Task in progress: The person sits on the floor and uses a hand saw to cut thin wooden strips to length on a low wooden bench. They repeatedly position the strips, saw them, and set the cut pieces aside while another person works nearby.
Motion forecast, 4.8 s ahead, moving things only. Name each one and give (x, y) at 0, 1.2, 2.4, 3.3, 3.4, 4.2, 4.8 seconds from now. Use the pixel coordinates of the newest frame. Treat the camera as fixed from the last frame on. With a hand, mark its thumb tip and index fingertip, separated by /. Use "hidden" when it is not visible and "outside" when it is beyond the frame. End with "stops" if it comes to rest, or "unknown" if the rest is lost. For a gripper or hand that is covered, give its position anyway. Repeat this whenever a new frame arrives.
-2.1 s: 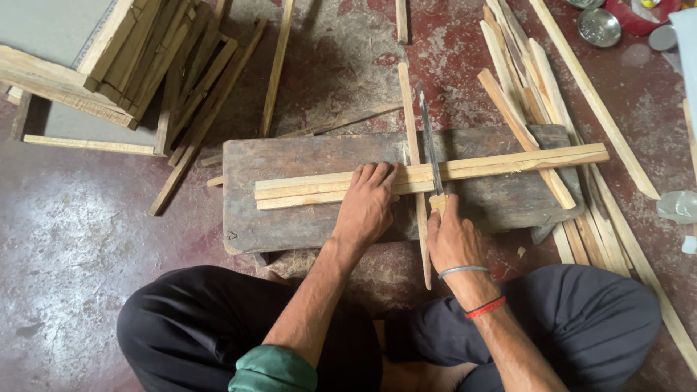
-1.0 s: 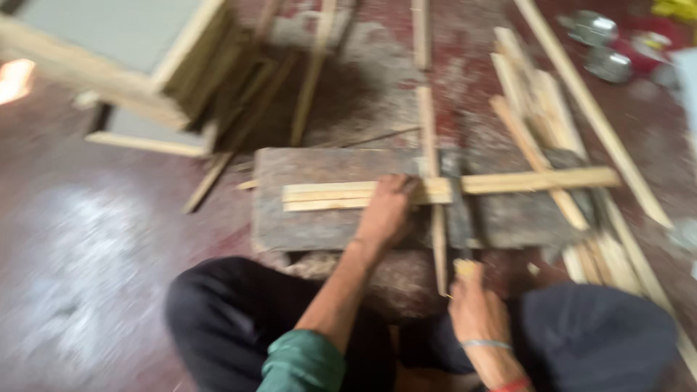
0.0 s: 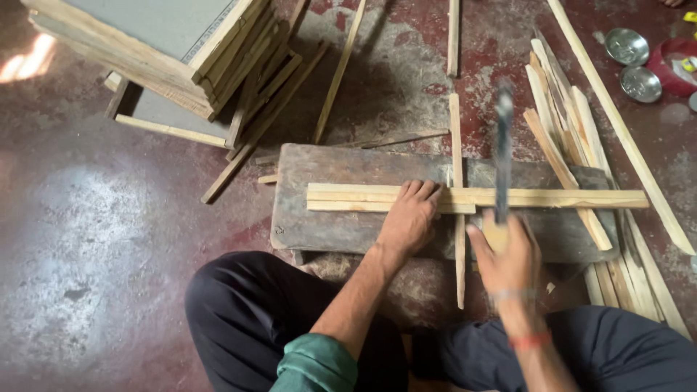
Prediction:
hand saw with wooden handle: (502, 180) (447, 172) (449, 164) (454, 166) stops
short pale wooden strip: (390, 207) (403, 214) (404, 209) (406, 206) stops
long pale wooden strip: (477, 192) (499, 201) (498, 196) stops
long tan wooden strip: (478, 200) (500, 210) (499, 205) stops
left hand: (428, 220)/(439, 187) (311, 199)/(308, 192) (303, 197)/(312, 184) (306, 195)/(306, 181) (308, 199)/(308, 184) (336, 196)/(314, 177) (338, 195)/(316, 178)
right hand: (475, 232)/(493, 221) (456, 219)/(465, 185) (458, 215)/(470, 180) stops

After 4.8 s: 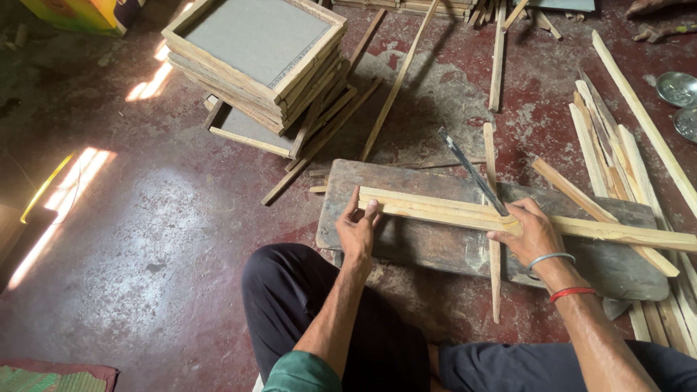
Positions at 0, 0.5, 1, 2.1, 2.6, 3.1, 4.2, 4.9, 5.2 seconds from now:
hand saw with wooden handle: (488, 191) (487, 192) (488, 193) (491, 200) (578, 232) (525, 221) (519, 216) (519, 261) (557, 311)
long pale wooden strip: (528, 215) (526, 215) (528, 216) (519, 221) stops
long tan wooden strip: (528, 223) (526, 224) (528, 225) (519, 230) stops
left hand: (374, 205)/(356, 188) (376, 209)/(357, 190) (375, 208)/(356, 190) (478, 237)/(491, 210) (474, 239)/(490, 210) (478, 237)/(486, 206) (476, 241)/(483, 206) (480, 243)/(485, 210) (480, 242)/(485, 213)
right hand: (487, 237)/(502, 205) (487, 236)/(503, 207) (486, 239)/(503, 211) (510, 238)/(506, 211) (564, 237)/(546, 239) (521, 246)/(525, 252) (512, 239)/(520, 245) (514, 290)/(523, 294) (540, 330)/(544, 331)

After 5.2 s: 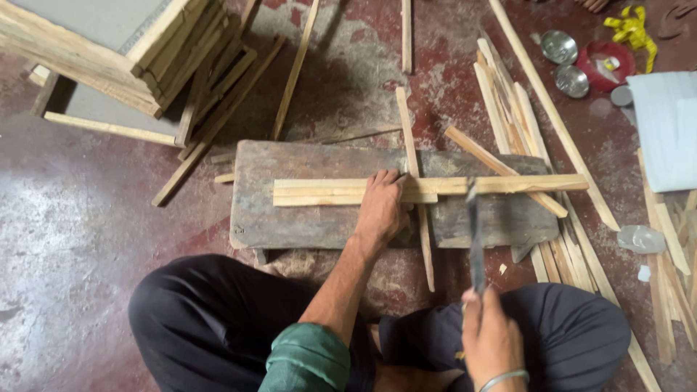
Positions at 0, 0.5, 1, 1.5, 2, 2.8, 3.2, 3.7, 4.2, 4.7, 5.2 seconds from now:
hand saw with wooden handle: (477, 267) (442, 181) (441, 180) (447, 188) (440, 182) (438, 182) (437, 180) (440, 211) (446, 224) (440, 175) (437, 181)
right hand: (464, 287)/(467, 286) (444, 202)/(448, 206) (444, 200)/(453, 200) (445, 217)/(455, 206) (435, 214)/(445, 214) (432, 212)/(444, 210) (430, 215)/(443, 212) (433, 247)/(451, 233) (437, 247)/(443, 238) (434, 204)/(446, 196) (434, 211)/(444, 209)

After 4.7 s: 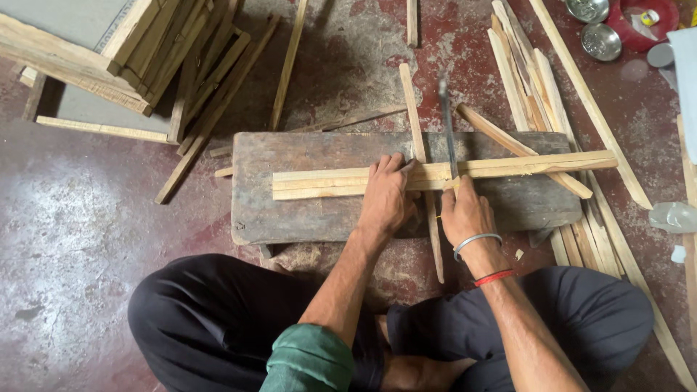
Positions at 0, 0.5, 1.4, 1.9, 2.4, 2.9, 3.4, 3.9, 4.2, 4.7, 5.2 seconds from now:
hand saw with wooden handle: (452, 158) (448, 164) (447, 170) (469, 275) (512, 277) (509, 267) (505, 265) stops
short pale wooden strip: (359, 191) (359, 191) (359, 191) (359, 191) (360, 201) (361, 177) (344, 134) stops
long pale wooden strip: (443, 166) (443, 166) (443, 166) (443, 166) (444, 172) (464, 170) (464, 170) (456, 165) (432, 169) (429, 166) (456, 165)
long tan wooden strip: (444, 175) (444, 175) (444, 175) (444, 175) (444, 180) (465, 179) (465, 179) (459, 175) (436, 179) (432, 183) (432, 183)
medium pinkish wooden strip: (423, 173) (423, 173) (423, 173) (423, 173) (423, 173) (423, 173) (423, 173) (423, 173) (415, 184) (434, 194) (434, 194)
left hand: (411, 200)/(416, 161) (410, 198)/(413, 157) (413, 196)/(416, 160) (412, 196)/(420, 166) (407, 197)/(413, 163) (399, 154)/(404, 152) (431, 163)/(436, 149) (412, 186)/(423, 162) (387, 188)/(398, 166) (391, 164)/(398, 164) (409, 167)/(415, 157)
right hand: (445, 189)/(459, 180) (445, 197)/(456, 194) (443, 208)/(454, 205) (465, 300)/(474, 285) (493, 319)/(491, 314) (485, 311)/(476, 308) (490, 305)/(495, 290) (476, 304)/(470, 299) stops

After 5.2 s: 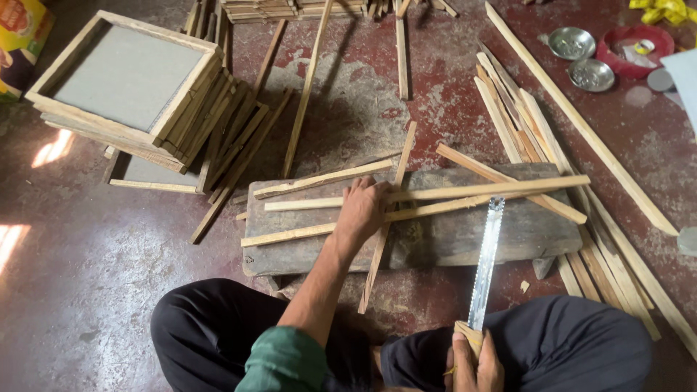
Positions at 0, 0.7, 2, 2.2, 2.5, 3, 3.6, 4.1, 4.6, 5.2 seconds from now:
hand saw with wooden handle: (481, 290) (484, 289) (482, 288) (501, 277) (502, 246) (409, 265) (439, 280) (440, 278) (535, 204) (504, 61)
short pale wooden strip: (325, 179) (325, 179) (325, 179) (325, 179) (325, 179) (325, 179) (302, 173) (282, 162) (343, 151) (328, 132)
long pale wooden strip: (427, 195) (426, 207) (422, 225) (425, 223) (428, 226) (422, 221) (435, 222) stops
long tan wooden strip: (405, 215) (425, 222) (340, 161) (340, 161) (340, 161) (340, 161) (323, 162) (286, 158) (393, 114) (321, 131)
medium pinkish wooden strip: (388, 218) (388, 218) (388, 218) (388, 218) (388, 218) (389, 220) (403, 224) stops
short orange-brown wooden strip: (511, 184) (511, 184) (511, 184) (511, 184) (511, 184) (511, 184) (511, 184) (511, 184) (511, 184) (497, 85)
left hand: (389, 200)/(394, 191) (372, 231)/(382, 235) (374, 236)/(379, 224) (380, 237)/(382, 222) (382, 237)/(385, 222) (377, 234)/(380, 219) (286, 185)/(291, 173) (260, 176)/(266, 166) (343, 161)/(342, 150) (335, 172)/(337, 164)
right hand: (459, 331)/(457, 327) (459, 335)/(456, 332) (459, 324)/(460, 322) (460, 313)/(465, 307) (446, 285)/(462, 277) (389, 307)/(403, 293) (401, 312)/(414, 302) (406, 314)/(418, 304) (469, 243)/(488, 233) (467, 96)/(480, 93)

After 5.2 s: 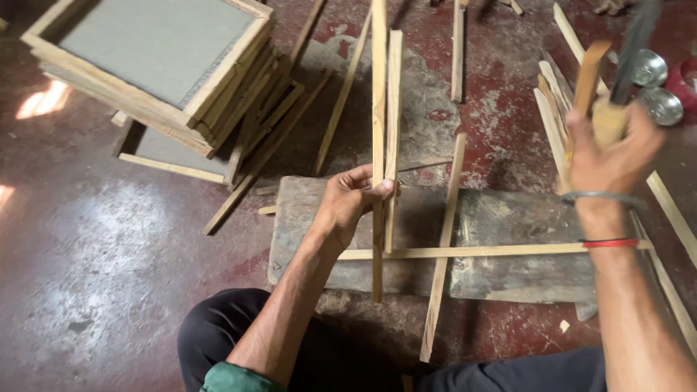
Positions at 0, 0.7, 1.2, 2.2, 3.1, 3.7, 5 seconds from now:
hand saw with wooden handle: (617, 96) (493, 100) (470, 130) (649, 57) (572, 315) (543, 308) (458, 263)
short pale wooden strip: (393, 142) (429, 143) (422, 156) outside hidden hidden hidden
long pale wooden strip: (479, 250) (479, 250) (479, 250) (479, 250) (479, 250) (479, 250) (448, 252)
long tan wooden strip: (379, 136) (418, 140) (416, 144) (398, 140) (399, 192) (372, 190) (372, 190)
short orange-brown wooden strip: (580, 114) (442, 158) (432, 170) (596, 17) (653, 37) hidden hidden
left hand: (390, 186)/(391, 177) (408, 196)/(407, 181) (415, 199)/(415, 184) (384, 186)/(380, 183) (356, 217)/(364, 206) (416, 251)/(427, 238) (426, 264)/(433, 246)
right hand: (559, 126)/(573, 125) (449, 117)/(452, 121) (426, 171)/(440, 175) (587, 84)/(587, 91) (527, 325)/(528, 310) (542, 320)/(521, 312) (441, 287)/(448, 283)

